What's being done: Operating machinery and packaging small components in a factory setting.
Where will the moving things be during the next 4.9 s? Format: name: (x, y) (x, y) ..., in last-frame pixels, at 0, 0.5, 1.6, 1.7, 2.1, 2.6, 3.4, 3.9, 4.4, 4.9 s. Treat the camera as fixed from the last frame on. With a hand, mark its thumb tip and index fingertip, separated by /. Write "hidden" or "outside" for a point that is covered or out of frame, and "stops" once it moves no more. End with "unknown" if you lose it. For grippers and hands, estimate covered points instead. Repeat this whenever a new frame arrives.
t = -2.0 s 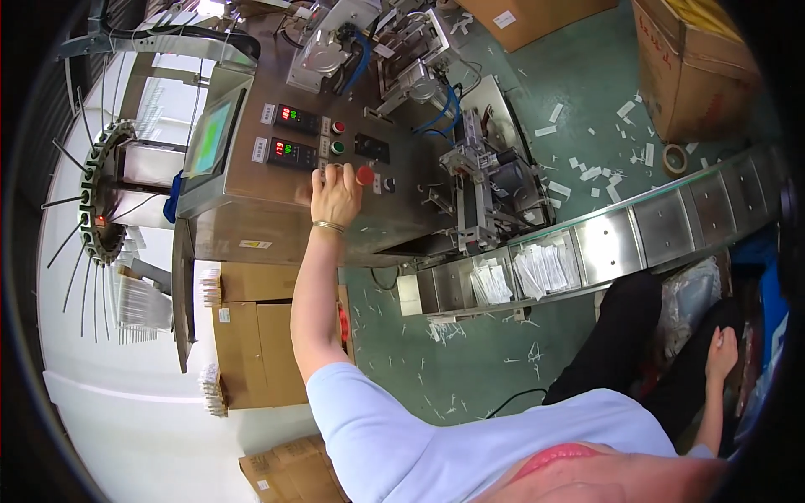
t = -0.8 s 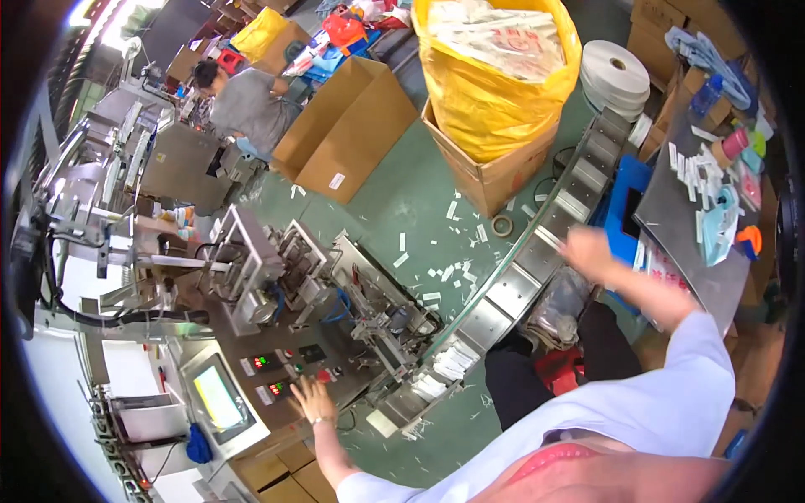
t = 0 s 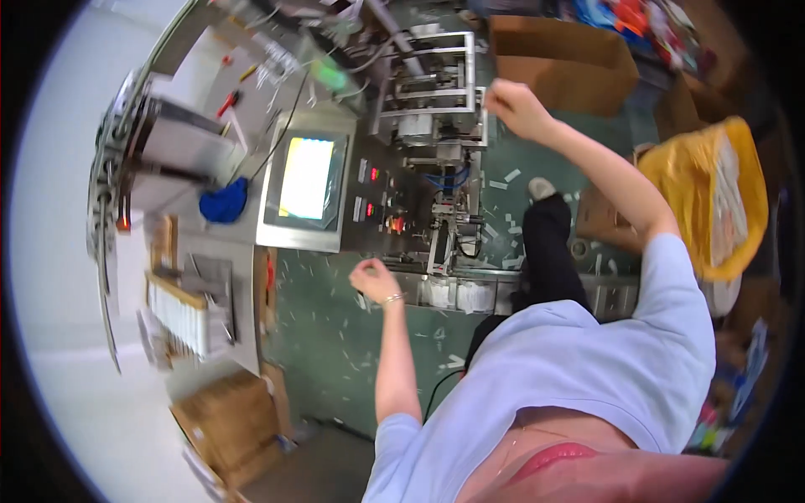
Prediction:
left hand: (376, 256)/(369, 259) (417, 295)/(407, 305) (293, 212)/(279, 266) (292, 223)/(281, 267) (296, 217)/(284, 269) (298, 208)/(284, 261) (285, 266)/(296, 259) (541, 398)/(553, 393) (567, 378)/(580, 372) (550, 349)/(554, 369)
right hand: (490, 103)/(494, 101) (234, 191)/(226, 179) (418, 28)/(407, 3) (411, 33)/(395, 7) (414, 37)/(387, 14) (415, 28)/(389, 9) (441, 133)/(424, 123) (398, 158)/(398, 169) (442, 205)/(445, 209) (484, 196)/(477, 183)

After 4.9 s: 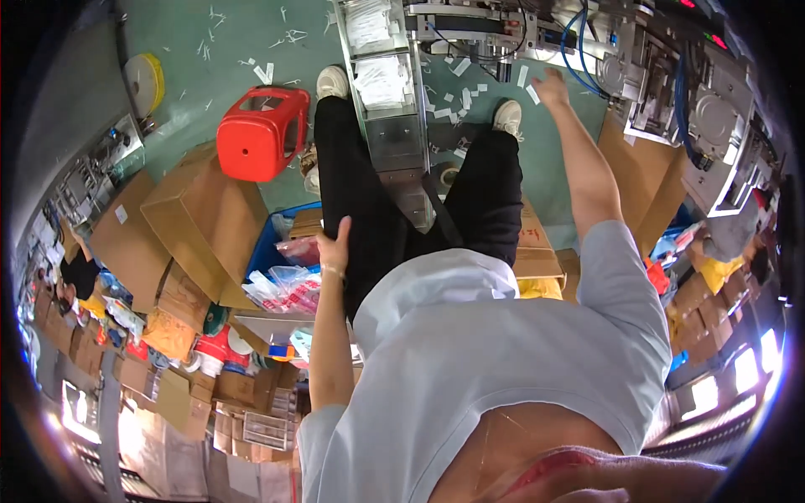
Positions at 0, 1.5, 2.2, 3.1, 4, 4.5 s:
white wrapper strips: hidden hidden hidden (547, 145) (519, 423) hidden
left hand: (349, 220)/(323, 227) (372, 166)/(324, 173) (372, 169)/(324, 174) (368, 96)/(350, 90) outside (435, 22)/(431, 18)
right hand: (531, 75)/(546, 66) (572, 51)/(582, 42) (564, 44)/(569, 38) (534, 138)/(533, 135) (542, 397)/(550, 403) (634, 420)/(645, 406)

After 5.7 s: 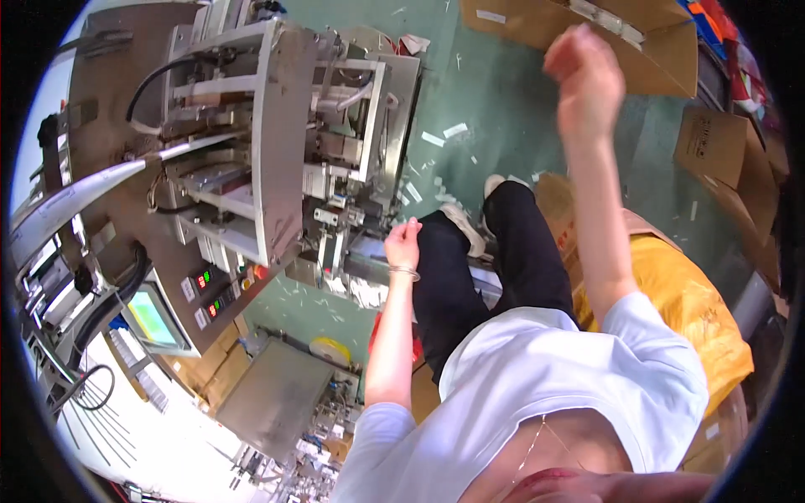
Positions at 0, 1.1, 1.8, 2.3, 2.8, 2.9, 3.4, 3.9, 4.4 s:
long metal tweezers: hidden (432, 152) (359, 141) (322, 124) (371, 116) (385, 125) (355, 129) (312, 122) (318, 124)
white paper sachet with dark mark: hidden (288, 124) (288, 124) (288, 124) (330, 117) (347, 128) hidden hidden hidden
left hand: (413, 217)/(417, 221) (420, 164)/(421, 153) (423, 186)/(430, 177) (418, 193)/(424, 186) (360, 194)/(365, 187) (348, 193)/(353, 185) (343, 221)/(350, 215) (286, 276)/(292, 267) (259, 310)/(255, 307)
right hand: (592, 29)/(574, 28) (450, 154)/(448, 148) (417, 144)/(409, 131) (362, 128)/(364, 116) (421, 118)/(425, 112) (442, 131)/(439, 122) (400, 132)/(399, 119) (349, 122)/(353, 112) (362, 123)/(360, 118)

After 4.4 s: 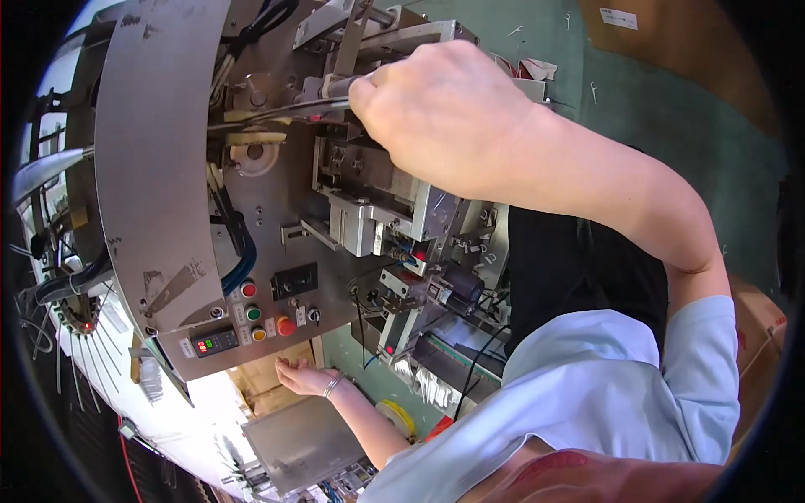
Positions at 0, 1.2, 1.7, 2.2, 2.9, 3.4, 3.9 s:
long metal tweezers: (302, 111) (304, 111) (359, 100) (561, 162) (604, 176) (609, 172) (614, 167)
left hand: (276, 364)/(278, 358) (280, 358)/(281, 355) (256, 345)/(253, 347) (267, 334)/(251, 344) (263, 336)/(252, 345) (261, 332)/(252, 345) (271, 284)/(286, 271)
right hand: (401, 116)/(397, 106) (401, 136)/(399, 117) (422, 117)/(411, 88) (609, 190)/(604, 174) (635, 209)/(635, 198) (639, 202)/(640, 192) (642, 199)/(642, 187)

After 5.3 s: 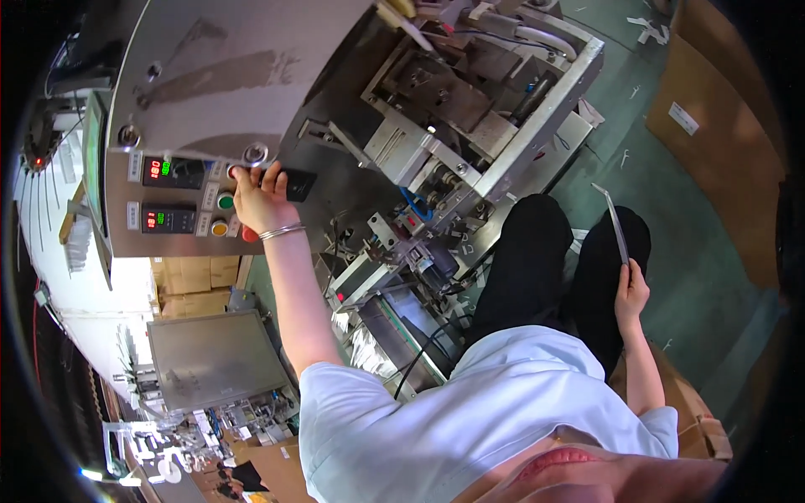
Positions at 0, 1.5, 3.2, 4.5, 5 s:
long metal tweezers: (618, 228) (631, 217) (626, 221) (565, 203) (533, 189)
left hand: (235, 165)/(248, 162) (493, 157)/(488, 164) (478, 163)/(466, 164) (469, 181)/(463, 172) (478, 254)/(491, 244)
right hand: (628, 265)/(632, 257) (639, 254)/(643, 246) (637, 257)/(640, 251) (599, 214)/(599, 204) (552, 186)/(548, 177)

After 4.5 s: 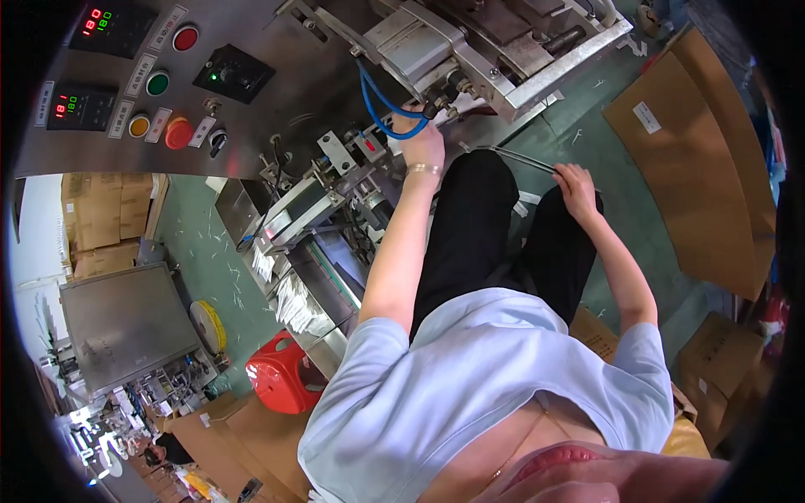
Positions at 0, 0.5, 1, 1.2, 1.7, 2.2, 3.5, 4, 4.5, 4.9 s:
long metal tweezers: (525, 160) (485, 144) (474, 130) (474, 130) (474, 130) hidden hidden hidden hidden (501, 151)
long white sachet: hidden (400, 181) (382, 191) (412, 190) (245, 274) (385, 209) hidden hidden hidden hidden
long white sachet: hidden (449, 203) (427, 209) (453, 212) hidden hidden hidden hidden hidden hidden
left hand: (430, 118)/(425, 109) (442, 190)/(454, 183) (423, 195)/(434, 185) (454, 206)/(460, 204) (274, 284)/(273, 282) (423, 224)/(427, 217) (208, 85)/(190, 68) (268, 188)/(249, 169) (151, 190)/(127, 211) (141, 145)/(131, 148)
right hand: (558, 175)/(560, 167) (506, 143)/(503, 135) (453, 162)/(447, 167) (449, 180)/(443, 175) (413, 215)/(407, 217) (449, 210)/(445, 203) (469, 151)/(474, 125) (473, 136)/(476, 125) (469, 142)/(467, 137) (512, 162)/(514, 156)

